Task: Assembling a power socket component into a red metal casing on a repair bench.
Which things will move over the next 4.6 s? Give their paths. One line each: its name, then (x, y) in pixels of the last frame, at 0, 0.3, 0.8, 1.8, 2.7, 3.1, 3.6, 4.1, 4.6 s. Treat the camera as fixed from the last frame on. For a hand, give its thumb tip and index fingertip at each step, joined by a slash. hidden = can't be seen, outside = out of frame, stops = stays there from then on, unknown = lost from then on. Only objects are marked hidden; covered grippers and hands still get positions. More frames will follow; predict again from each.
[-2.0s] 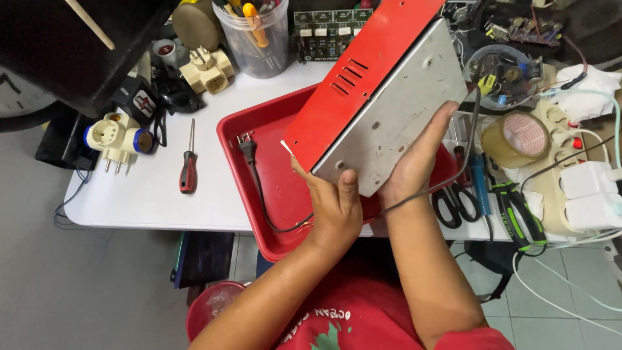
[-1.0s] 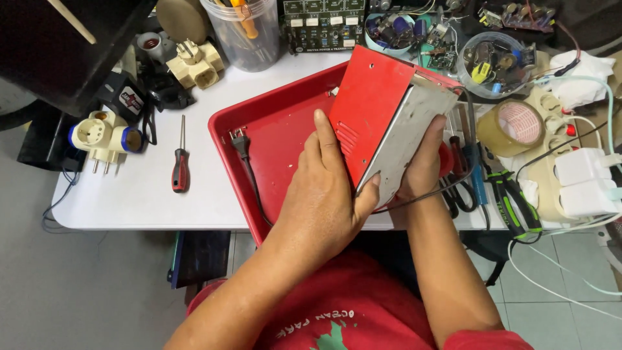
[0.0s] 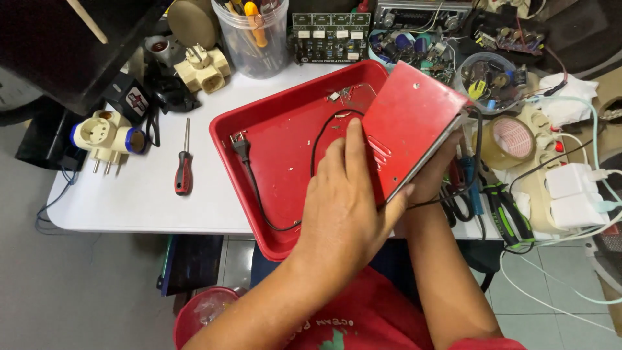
red metal casing cover: (408, 124) (380, 118) (324, 119) (256, 94) (264, 109) (261, 104) (305, 35) stops
white socket chassis with power cord: (432, 151) (413, 143) (375, 148) (312, 93) (315, 96) (312, 104) (314, 120) (317, 130) (324, 116)
left hand: (411, 186)/(353, 121) (388, 174)/(338, 114) (351, 182)/(323, 123) (289, 95)/(286, 84) (284, 96)/(290, 89) (291, 125)/(290, 108) (295, 148)/(289, 121) (302, 168)/(284, 115) (313, 170)/(281, 118)
right hand: (452, 135)/(407, 111) (448, 136)/(408, 115) (414, 146)/(413, 109) (338, 45)/(331, 32) (346, 44)/(336, 25) (345, 63)/(334, 29) (336, 208)/(356, 106) (337, 201)/(367, 126) (348, 168)/(374, 110)

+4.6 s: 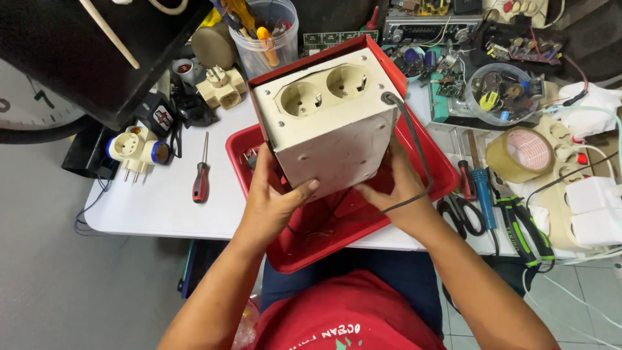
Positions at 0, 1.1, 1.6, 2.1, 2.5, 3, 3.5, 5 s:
red metal casing cover: (313, 60) (346, 155) (348, 157) (334, 141) (330, 143) (330, 144) (334, 129) (323, 149)
white socket chassis with power cord: (330, 131) (385, 183) (372, 188) (388, 204) (387, 204) (389, 203) (386, 194) (392, 186)
left hand: (318, 183)/(289, 134) (327, 194)/(303, 150) (356, 178)/(342, 136) (422, 145)/(412, 152) (418, 147)/(407, 159) (415, 142)/(411, 150) (407, 134)/(402, 143) (400, 133)/(398, 109)
right hand: (355, 181)/(381, 125) (390, 149)/(373, 153) (388, 163)/(377, 169) (393, 166)/(394, 195) (394, 168)/(403, 200) (394, 167)/(405, 203) (393, 165)/(384, 188) (395, 149)/(383, 182)

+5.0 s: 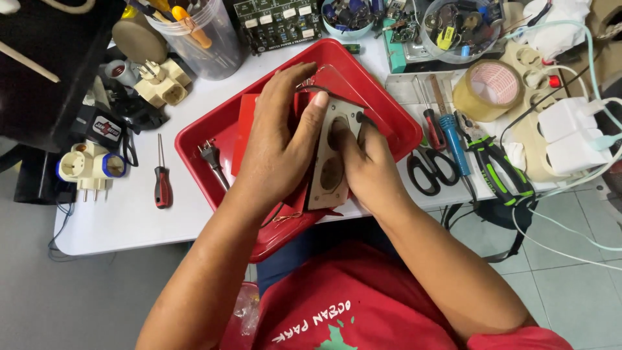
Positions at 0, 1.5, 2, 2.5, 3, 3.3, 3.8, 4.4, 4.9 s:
red metal casing cover: (248, 131) (287, 151) (282, 155) (286, 155) (292, 150) (296, 144) (298, 142) (297, 139) (274, 72)
white socket chassis with power cord: (332, 156) (345, 156) (351, 157) (351, 156) (358, 155) (342, 153) (318, 151) (291, 147) (291, 147)
left hand: (322, 97)/(320, 69) (250, 113)/(225, 117) (200, 110)/(218, 125) (204, 108)/(222, 129) (210, 105)/(229, 125) (219, 114)/(237, 128) (227, 125)/(240, 127) (221, 120)/(237, 119) (182, 36)/(204, 44)
right hand: (329, 115)/(325, 153) (339, 124)/(322, 120) (336, 120)/(318, 115) (341, 119)/(324, 113) (356, 126)/(347, 112) (356, 134)/(360, 121) (358, 133)/(368, 130) (349, 125)/(358, 134) (350, 14)/(347, 29)

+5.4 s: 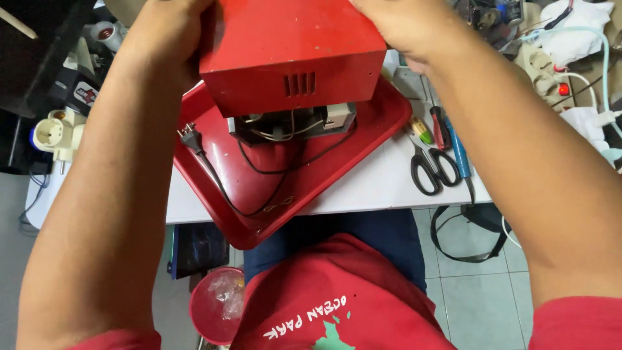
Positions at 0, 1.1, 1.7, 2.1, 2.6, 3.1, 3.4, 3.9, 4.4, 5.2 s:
red metal casing cover: (290, 44) (272, 65) (279, 71) (282, 73) (276, 67) (261, 77) (257, 74) (255, 73) (256, 78) (265, 85)
white socket chassis with power cord: (292, 122) (292, 122) (292, 122) (292, 122) (292, 122) (248, 117) (249, 98) (263, 101) (263, 101) (258, 104)
left hand: outside/(217, 8) (208, 23)/(218, 36) (213, 27)/(224, 38) (221, 29)/(225, 38) (186, 113)/(199, 115) (217, 147)/(223, 128) (213, 150)/(220, 127) (216, 112)/(217, 85) (224, 118)/(221, 85) (222, 122)/(222, 83)
right hand: outside/(330, 7) (335, 23)/(345, 26) (346, 35)/(344, 25) (349, 41)/(346, 30) (281, 95)/(276, 9) (253, 118)/(211, 27) (269, 131)/(219, 40) (274, 134)/(217, 45) (274, 137)/(221, 55) (276, 139)/(228, 65)

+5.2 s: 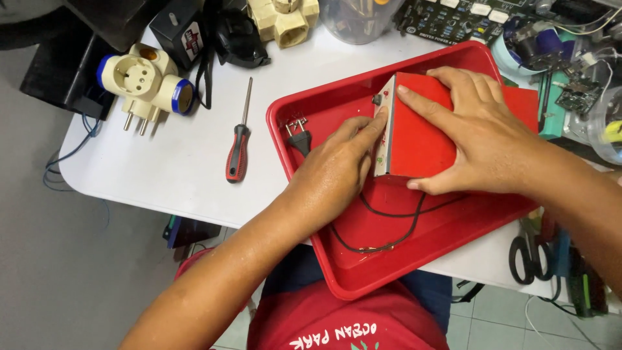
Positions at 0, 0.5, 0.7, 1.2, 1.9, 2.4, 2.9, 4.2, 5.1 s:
red metal casing cover: (437, 131) (467, 135) (467, 139) (461, 139) (461, 144) (447, 135) (448, 133) (449, 140) (455, 138)
white socket chassis with power cord: (384, 128) (370, 107) (359, 94) hidden hidden hidden hidden hidden hidden
left hand: (368, 153)/(386, 108) (416, 147)/(390, 105) (425, 146)/(410, 110) (423, 146)/(398, 120) (434, 146)/(395, 126) (438, 117)/(385, 89) (435, 111)/(415, 95) (462, 129)/(396, 115) (427, 97)/(387, 117)
right hand: (416, 191)/(400, 88) (534, 129)/(557, 35) (574, 130)/(568, 106) (548, 145)/(482, 146) (522, 144)/(492, 172) (507, 138)/(506, 112) (507, 134)/(507, 106) (515, 138)/(472, 148) (532, 140)/(479, 140)

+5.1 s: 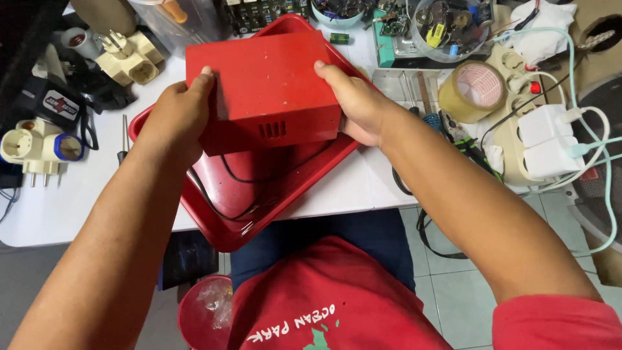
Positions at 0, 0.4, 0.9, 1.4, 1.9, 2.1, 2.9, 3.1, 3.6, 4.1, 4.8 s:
red metal casing cover: (264, 87) (264, 87) (272, 100) (254, 95) (225, 90) (213, 93) (229, 121) (234, 129) (214, 132) (208, 128) (250, 107)
white socket chassis with power cord: hidden hidden hidden (313, 80) (277, 101) (259, 115) (267, 174) (265, 177) (248, 166) (244, 165) (296, 164)
left hand: (207, 64)/(211, 94) (201, 62)/(210, 87) (217, 74)/(222, 92) (206, 75)/(219, 89) (191, 78)/(219, 84) (191, 81)/(222, 85) (212, 83)/(226, 109) (224, 82)/(248, 103) (260, 236)/(157, 127) (267, 205)/(155, 134) (163, 113)/(159, 93)
right hand: (315, 63)/(294, 82) (319, 68)/(293, 96) (315, 68)/(300, 90) (319, 46)/(292, 63) (288, 150)/(324, 71) (255, 217)/(301, 90) (286, 198)/(249, 112) (290, 206)/(250, 133) (276, 195)/(239, 120) (265, 189)/(232, 118) (316, 168)/(282, 126)

